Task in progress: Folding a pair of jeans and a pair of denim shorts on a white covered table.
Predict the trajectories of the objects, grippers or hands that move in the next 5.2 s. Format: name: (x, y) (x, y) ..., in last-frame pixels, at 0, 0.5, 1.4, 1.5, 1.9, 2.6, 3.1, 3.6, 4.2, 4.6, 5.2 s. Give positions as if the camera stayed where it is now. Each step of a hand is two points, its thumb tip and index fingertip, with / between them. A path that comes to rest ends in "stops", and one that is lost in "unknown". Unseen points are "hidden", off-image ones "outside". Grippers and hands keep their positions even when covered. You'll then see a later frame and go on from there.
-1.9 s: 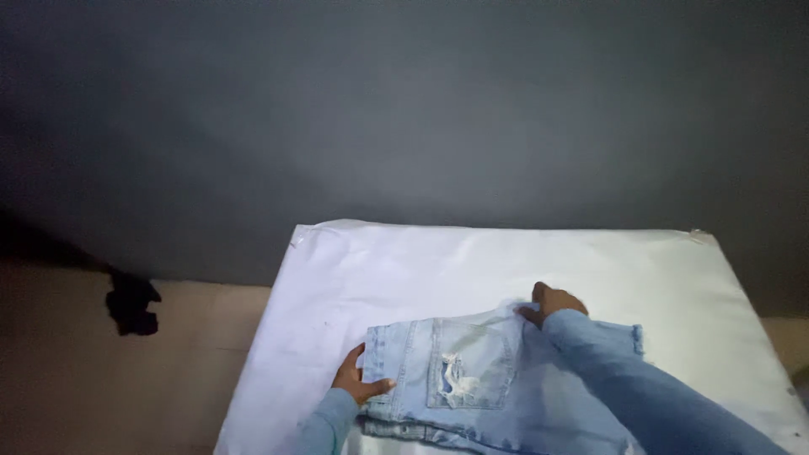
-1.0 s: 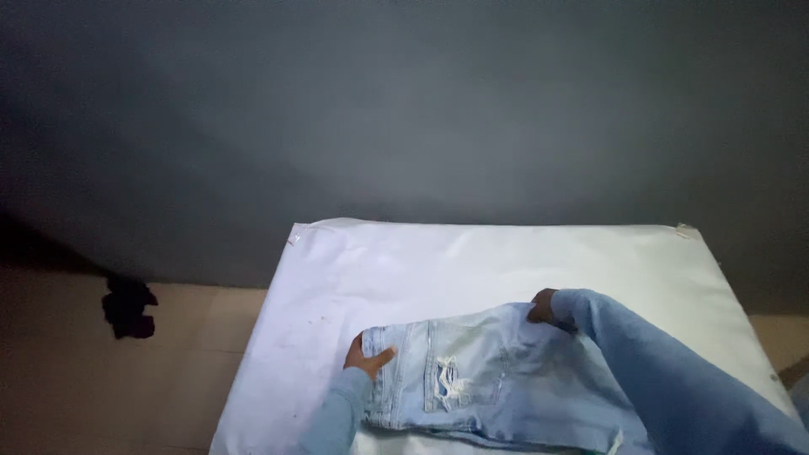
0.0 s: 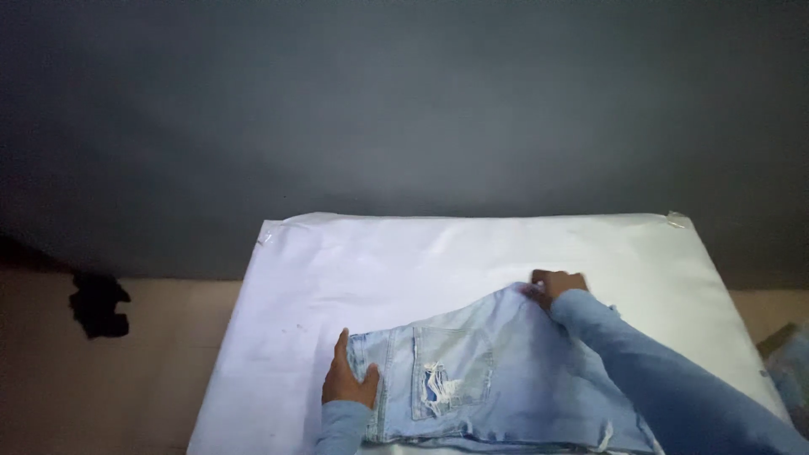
light blue denim shorts: (490, 373) (494, 374) (508, 379) (504, 380) (509, 381) (511, 378) (524, 393) (517, 389) (530, 398) (532, 385) (519, 375)
left hand: (375, 367)/(343, 329) (487, 422)/(478, 360) (535, 453)/(550, 412) outside/(572, 416) outside/(586, 429) outside/(623, 453) outside outside outside (540, 436)/(515, 432) (411, 381)/(397, 406)
right hand: (522, 288)/(537, 284) (592, 395)/(597, 354) outside/(637, 438) outside/(638, 440) outside/(656, 434) (605, 345)/(597, 328) (551, 319)/(554, 322) (551, 303)/(548, 293) (580, 341)/(576, 319) (581, 325)/(582, 295) (456, 315)/(453, 289)

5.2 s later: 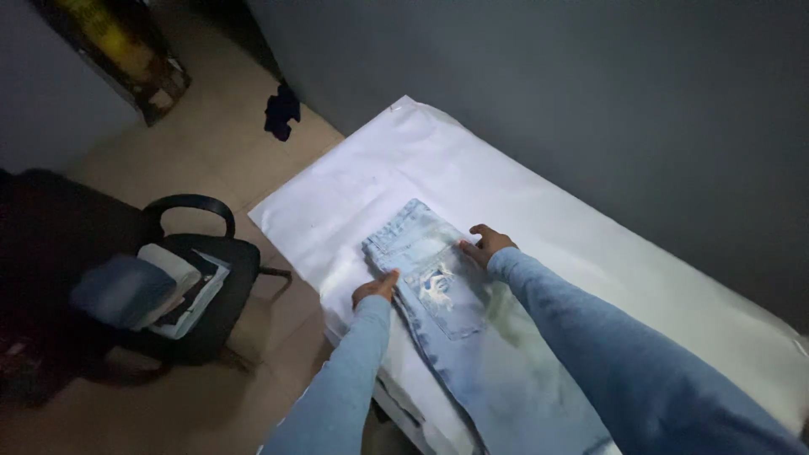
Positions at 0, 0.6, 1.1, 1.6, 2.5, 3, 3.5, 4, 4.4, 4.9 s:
light blue denim shorts: (478, 335) (446, 272) (451, 272) (452, 283) (459, 276) (454, 249) (452, 230) stops
left hand: (395, 272)/(375, 284) (398, 216)/(375, 198) (451, 342)/(436, 300) (424, 375)/(398, 340) (397, 311)/(414, 300) (399, 251)/(396, 238) (392, 206)/(380, 199) (402, 235)/(393, 230) (401, 237)/(394, 230) (406, 253)/(392, 241)
right hand: (462, 246)/(477, 231) (473, 211)/(484, 187) (463, 313)/(470, 269) (503, 358)/(521, 323) (539, 298)/(526, 293) (519, 246)/(522, 237) (502, 181)/(504, 172) (499, 185)/(503, 184) (500, 191)/(508, 193) (498, 201)/(508, 198)

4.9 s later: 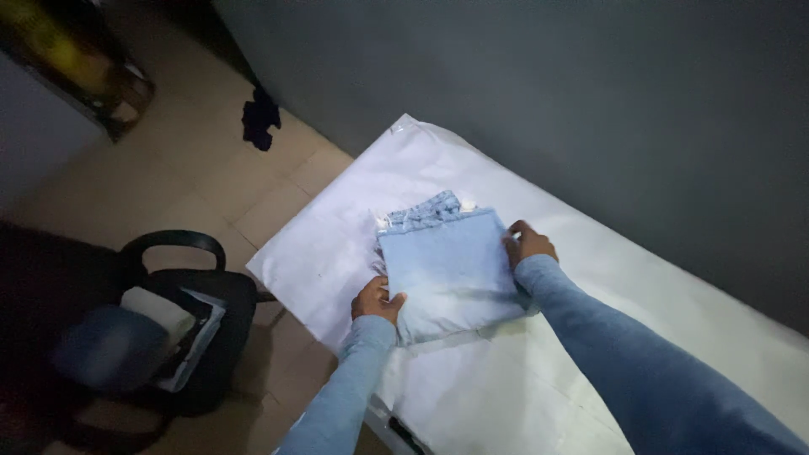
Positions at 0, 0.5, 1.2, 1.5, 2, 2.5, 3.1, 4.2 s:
light blue denim shorts: (450, 273) (450, 267) (461, 278) (460, 275) (458, 272) (466, 282) (448, 278) (407, 315)
left hand: (406, 296)/(390, 281) (418, 321)/(387, 297) (478, 391)/(456, 339) (468, 384)/(447, 335) (410, 335)/(394, 324) (410, 339)/(392, 314) (434, 310)/(388, 281) (354, 317)/(366, 315)
right hand: (503, 239)/(512, 233) (500, 271)/(526, 248) (493, 355)/(497, 310) (501, 355)/(501, 313) (535, 298)/(545, 288) (546, 296)/(552, 268) (503, 296)/(520, 262) (457, 326)/(445, 304)

